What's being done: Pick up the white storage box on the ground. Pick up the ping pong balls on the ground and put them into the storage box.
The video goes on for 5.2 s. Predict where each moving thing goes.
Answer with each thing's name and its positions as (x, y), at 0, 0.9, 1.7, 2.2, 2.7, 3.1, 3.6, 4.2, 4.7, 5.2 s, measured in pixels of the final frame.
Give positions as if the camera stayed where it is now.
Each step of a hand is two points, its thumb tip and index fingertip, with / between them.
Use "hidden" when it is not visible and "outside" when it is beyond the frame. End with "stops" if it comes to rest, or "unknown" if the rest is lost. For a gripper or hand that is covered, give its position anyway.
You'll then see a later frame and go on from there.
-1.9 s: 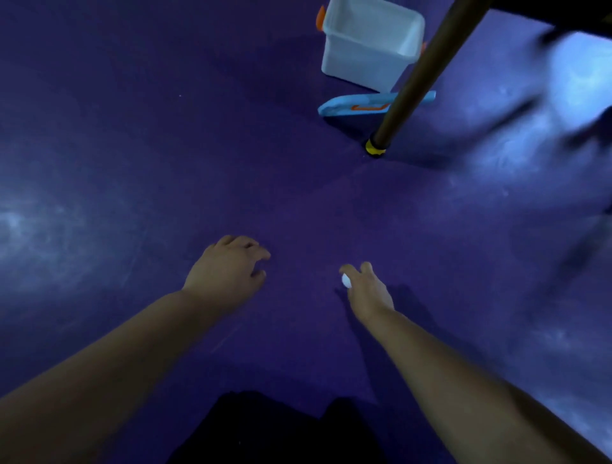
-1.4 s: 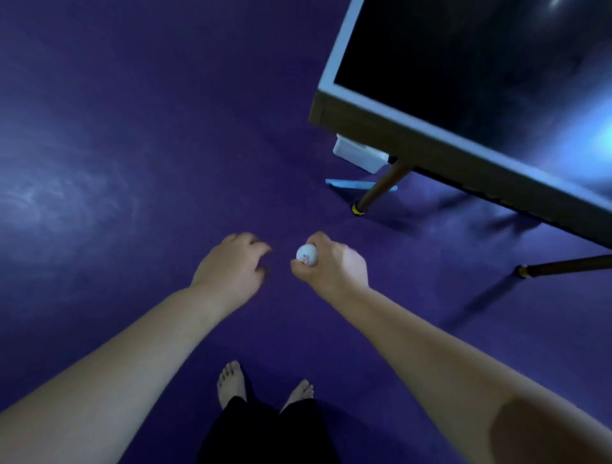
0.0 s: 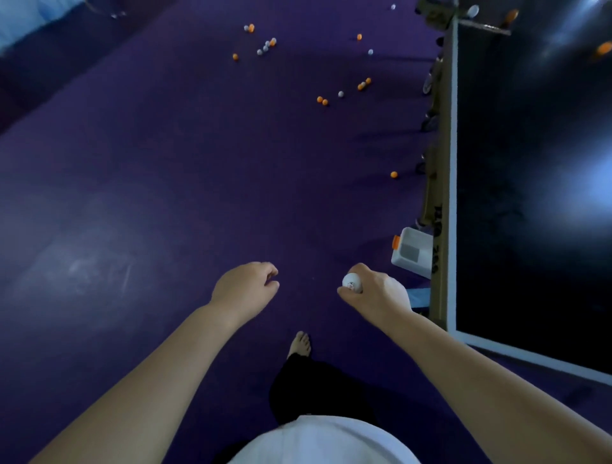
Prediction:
white storage box with orange latches: (413, 253) (413, 253) (413, 253) (413, 253) (419, 257) (405, 251) (396, 217) (389, 155) (361, 141) (357, 144)
white ping pong ball: (352, 282) (384, 167) (404, 193) (399, 224) hidden hidden hidden hidden hidden hidden
left hand: (276, 276)/(277, 266) (331, 107)/(335, 112) (387, 157)/(389, 161) (383, 187)/(387, 188) (384, 199)/(389, 200) (378, 200)/(383, 202) (376, 184)/(382, 181) (357, 140)/(360, 138) (336, 130)/(338, 127) (339, 134)/(342, 127)
right hand: (342, 285)/(352, 280) (376, 164)/(385, 173) (398, 192)/(402, 200) (403, 226)/(406, 236) (398, 250)/(403, 261) (378, 238)/(383, 241) (366, 209)/(370, 211) (376, 160)/(388, 154) (364, 141)/(368, 144) (378, 169)/(381, 169)

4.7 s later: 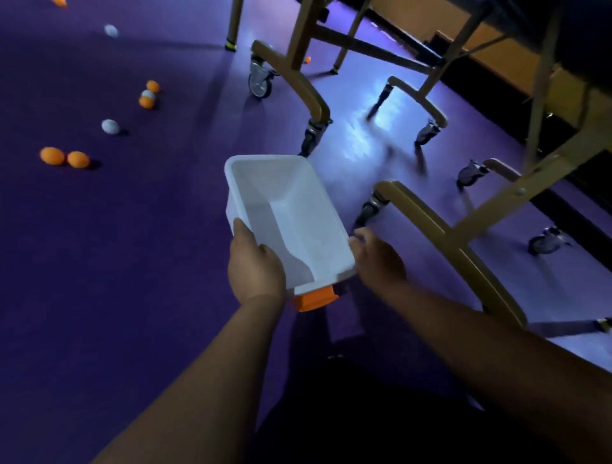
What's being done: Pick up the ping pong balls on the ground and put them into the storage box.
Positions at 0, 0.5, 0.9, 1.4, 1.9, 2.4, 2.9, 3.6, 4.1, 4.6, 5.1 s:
white storage box with orange latches: (289, 227) (270, 231) (268, 225) (255, 207) (206, 166) (187, 151) (190, 155) (198, 163) (193, 161) (187, 152) (147, 102)
orange ping pong ball: (349, 255) (349, 255) (341, 260) (187, 230) (187, 230) (187, 230) (187, 230) (187, 230) (187, 230) (187, 230) hidden
pair of orange ping pong balls: (65, 158) (65, 158) (65, 158) (65, 158) (65, 158) (65, 158) (65, 158) (90, 148) (177, 110) (166, 154) hidden
left hand: (252, 250)/(250, 233) (243, 244)/(238, 219) (246, 231)/(237, 205) (238, 205)/(225, 180) (192, 147)/(184, 131) (153, 134)/(147, 121) (142, 115)/(142, 112) (94, 139)/(90, 127) (184, 101)/(177, 87) (142, 97)/(126, 69) (69, 50)/(64, 47)
right hand: (352, 241)/(354, 239) (349, 264)/(347, 259) (343, 255)/(338, 246) (276, 201)/(277, 163) (253, 160)/(241, 152) (224, 137)/(212, 131) (220, 139)/(207, 135) (218, 138)/(208, 140) (218, 140)/(207, 137) (210, 130)/(196, 123) (160, 77)/(150, 72)

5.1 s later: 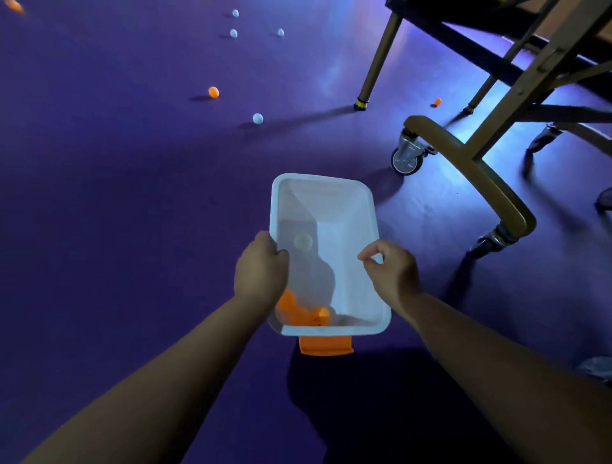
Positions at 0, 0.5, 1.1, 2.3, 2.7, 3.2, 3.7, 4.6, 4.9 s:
white storage box with orange latches: (327, 256) (254, 219) (181, 228) (233, 210) (233, 209) (233, 207) (234, 207) (233, 204) (231, 201)
white ping pong ball: hidden hidden (272, 266) (196, 233) stops
orange ping pong ball: (300, 212) (300, 212) (300, 212) (298, 213) (319, 195) (291, 195) (251, 195) hidden hidden
white ping pong ball: (300, 201) (300, 201) (300, 201) (300, 201) (300, 201) (278, 185) (228, 218) stops
left hand: (278, 250)/(276, 253) (206, 219)/(199, 224) (136, 233)/(128, 239) (196, 211)/(194, 216) (195, 212)/(194, 215) (193, 212)/(193, 215) (193, 211)/(192, 215) stops
right hand: (370, 260)/(361, 259) (294, 218)/(277, 170) (268, 262)/(258, 251) (301, 223)/(303, 211) (310, 192)/(313, 191) (279, 160)/(280, 171) (270, 160)/(260, 158) (240, 164)/(244, 152) (260, 189)/(250, 177)

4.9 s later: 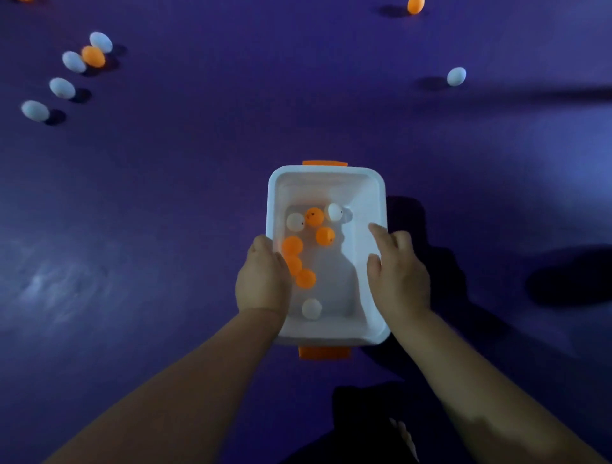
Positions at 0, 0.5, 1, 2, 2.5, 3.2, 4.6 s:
white storage box with orange latches: (327, 256) (277, 278) hidden hidden hidden outside outside
left hand: (269, 251)/(267, 252) (181, 309)/(154, 327) unknown
right hand: (377, 256)/(374, 227) (396, 262)/(371, 187) unknown

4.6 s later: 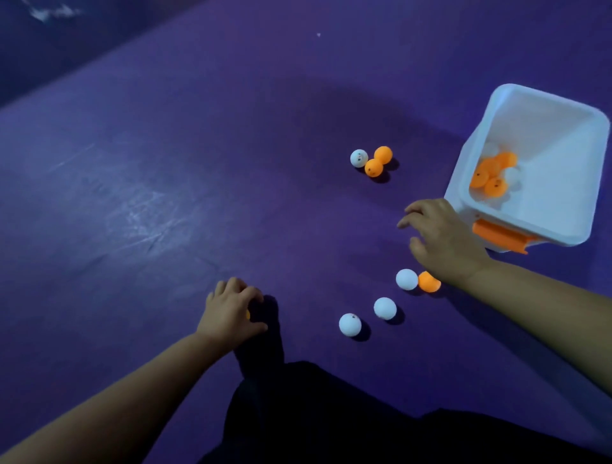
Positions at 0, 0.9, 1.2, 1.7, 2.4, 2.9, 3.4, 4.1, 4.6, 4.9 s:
white ping pong ball: (350, 324) (350, 325) (424, 237) (523, 210) hidden hidden hidden hidden hidden hidden
white ping pong ball: (384, 308) (391, 311) (477, 224) (548, 199) hidden hidden hidden hidden hidden hidden
white ping pong ball: (406, 279) (406, 279) (406, 279) (406, 279) (408, 282) (495, 179) hidden hidden hidden hidden
white ping pong ball: (442, 267) (442, 267) (442, 267) (442, 267) (452, 274) (567, 207) hidden hidden hidden hidden
orange ping pong ball: (429, 281) (429, 281) (429, 281) (429, 281) (429, 281) (429, 281) (429, 281) (457, 236) (538, 205) (528, 200)
left hand: (265, 330)/(260, 301) (356, 330)/(365, 310) (440, 239)/(418, 237) (491, 157)/(486, 149) (420, 290)/(420, 266) (501, 187)/(512, 160) (411, 198)/(409, 161) (386, 204)/(393, 187) (396, 243)/(389, 234) (362, 252)/(351, 257)
right hand: (422, 239)/(406, 227) (405, 327)/(377, 314) (468, 229)/(470, 218) (578, 209)/(586, 184) (465, 284)/(450, 257) (555, 217)/(590, 185) (436, 275)/(430, 249) (453, 241)/(461, 215) (525, 215)/(545, 190) (526, 207)/(553, 172)

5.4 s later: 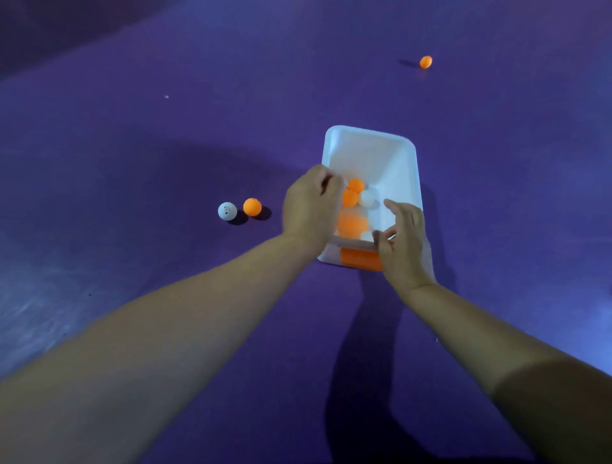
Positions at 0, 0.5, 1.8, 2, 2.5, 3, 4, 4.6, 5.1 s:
white storage box with orange latches: (371, 194) (371, 194) (371, 194) (368, 192) (314, 116) hidden hidden outside outside
left hand: (334, 180)/(339, 194) (248, 198)/(246, 190) (330, 199)/(325, 165) (318, 199)/(315, 197) (233, 136)/(220, 132) unknown
right hand: (378, 232)/(383, 202) (377, 222)/(365, 222) (379, 235)/(371, 241) (378, 218)/(372, 231) (342, 177)/(341, 229) unknown

